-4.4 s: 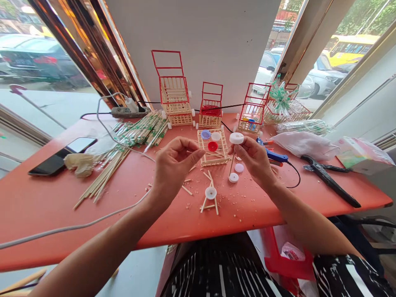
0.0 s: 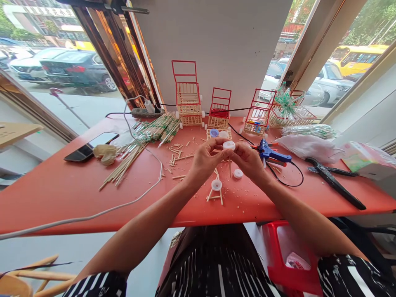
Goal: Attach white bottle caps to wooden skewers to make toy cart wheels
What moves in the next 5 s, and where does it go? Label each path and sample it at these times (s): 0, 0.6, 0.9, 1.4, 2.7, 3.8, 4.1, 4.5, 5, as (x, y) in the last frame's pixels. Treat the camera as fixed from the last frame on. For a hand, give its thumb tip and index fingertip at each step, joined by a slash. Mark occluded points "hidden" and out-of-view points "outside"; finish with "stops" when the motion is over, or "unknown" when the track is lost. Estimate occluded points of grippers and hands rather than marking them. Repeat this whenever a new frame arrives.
white bottle cap on a wooden skewer: (229, 147) (229, 147) (228, 148) (231, 145) (242, 137) (231, 145) (229, 147) stops
left hand: (236, 151)/(229, 143) (234, 149)/(229, 144) (235, 151)/(229, 143) (230, 143)/(227, 137) (169, 114)/(170, 132) (233, 154)/(227, 137) (231, 152)/(227, 143) stops
right hand: (227, 153)/(226, 154) (227, 154)/(226, 155) (227, 155)/(225, 153) (229, 150)/(227, 151) (240, 142)/(238, 143) (229, 151)/(226, 150) (226, 154)/(224, 152) stops

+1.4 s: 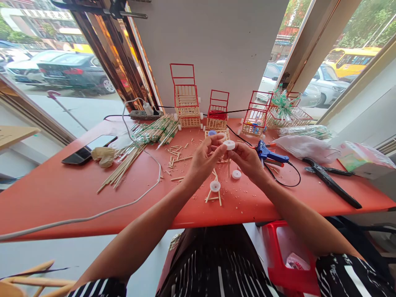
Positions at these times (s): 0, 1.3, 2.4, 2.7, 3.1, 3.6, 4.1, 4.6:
white bottle cap on a wooden skewer: (229, 146) (240, 138) (229, 146) (226, 148) stops
left hand: (227, 144)/(224, 138) (167, 116)/(168, 134) (231, 155)/(225, 138) (229, 153)/(225, 145) (227, 153)/(225, 146) (227, 153)/(224, 146) (227, 153)/(224, 146) (228, 152)/(223, 141)
right hand: (227, 152)/(225, 152) (237, 143)/(235, 144) (226, 153)/(224, 151) (224, 155)/(222, 153) (224, 155)/(223, 155) (224, 156)/(222, 155) (223, 156)/(222, 155) (224, 155)/(224, 158)

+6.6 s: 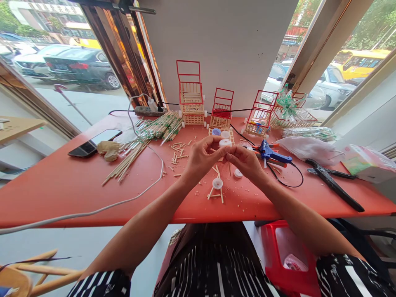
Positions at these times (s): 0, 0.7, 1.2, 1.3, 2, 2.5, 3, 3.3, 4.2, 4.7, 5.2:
white bottle cap on a wooden skewer: (225, 144) (226, 144) (225, 144) (225, 144) (226, 144) (226, 144) (226, 144) (226, 144) (253, 125) (253, 126) (241, 120)
left hand: (231, 147)/(226, 142) (232, 147)/(228, 141) (232, 146)/(227, 143) (232, 146)/(227, 143) (231, 146)/(228, 142) (231, 146)/(227, 143) (231, 146)/(227, 143) (231, 145)/(227, 143) (237, 152)/(234, 160) (246, 167)/(242, 172) (245, 162)/(241, 165)
right hand: (225, 155)/(225, 157) (225, 155)/(225, 158) (225, 155)/(225, 158) (225, 155)/(225, 158) (225, 155)/(224, 159) (225, 155)/(225, 159) (225, 155)/(224, 159) (225, 155)/(224, 160) (249, 138)/(244, 144) (251, 136)/(246, 143) (244, 142)/(236, 146)

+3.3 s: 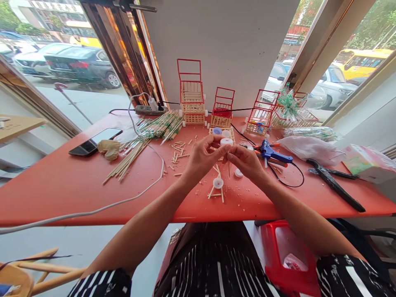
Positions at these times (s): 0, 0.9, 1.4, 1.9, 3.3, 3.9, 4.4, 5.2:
white bottle cap on a wooden skewer: (226, 144) (254, 124) (254, 125) (242, 120) (243, 123) (238, 131) (225, 139) (221, 139)
left hand: (232, 145)/(228, 142) (238, 151)/(235, 160) (247, 166)/(243, 171) (246, 162)/(241, 165) (243, 164)/(238, 169) (234, 150)/(228, 138) (233, 144)/(226, 131) (223, 144)/(224, 134)
right hand: (226, 155)/(225, 159) (250, 138)/(245, 144) (252, 136)/(247, 143) (245, 141)/(237, 146) (238, 147)/(235, 153) (231, 151)/(232, 153) (224, 156)/(224, 158) (223, 157)/(225, 160)

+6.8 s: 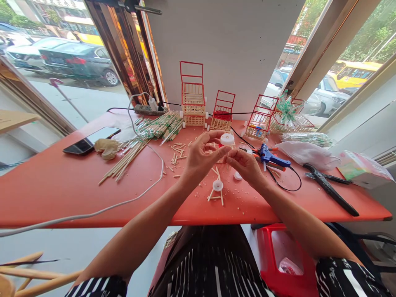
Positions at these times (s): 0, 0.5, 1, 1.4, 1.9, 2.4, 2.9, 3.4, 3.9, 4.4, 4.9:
white bottle cap on a wooden skewer: (228, 140) (230, 138) (230, 138) (227, 140) (226, 140) (228, 138) (238, 133) (234, 134) (236, 135) (237, 136) (244, 133)
left hand: (232, 146)/(225, 134) (223, 139)/(223, 136) (225, 144)/(226, 143) (229, 144)/(224, 134) (228, 143)/(226, 137) (225, 139)/(224, 136) (225, 153)/(227, 148) (240, 165)/(235, 160) (235, 164)/(235, 165) (232, 162)/(235, 167) (227, 151)/(227, 149)
right hand: (226, 158)/(227, 161) (228, 157)/(229, 161) (228, 157)/(227, 161) (226, 158)/(227, 162) (225, 159)/(226, 162) (226, 158)/(227, 161) (232, 152)/(231, 155) (231, 155)/(232, 157) (231, 155)/(231, 157) (231, 155)/(231, 157) (235, 149)/(236, 153)

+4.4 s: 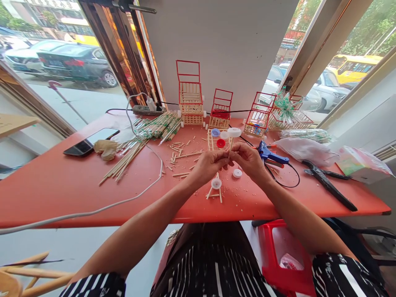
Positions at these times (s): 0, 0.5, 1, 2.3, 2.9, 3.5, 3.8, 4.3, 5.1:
white bottle cap on a wooden skewer: (234, 134) (241, 131) (241, 132) (226, 143) (227, 142) (224, 145) (223, 145) stops
left hand: (230, 160)/(232, 165) (224, 149)/(225, 147) (224, 149)/(226, 147) (228, 147)/(221, 133) (229, 149)/(225, 135) (228, 149)/(227, 138) (227, 149)/(226, 140) (224, 148)/(224, 138) (225, 148)/(224, 137)

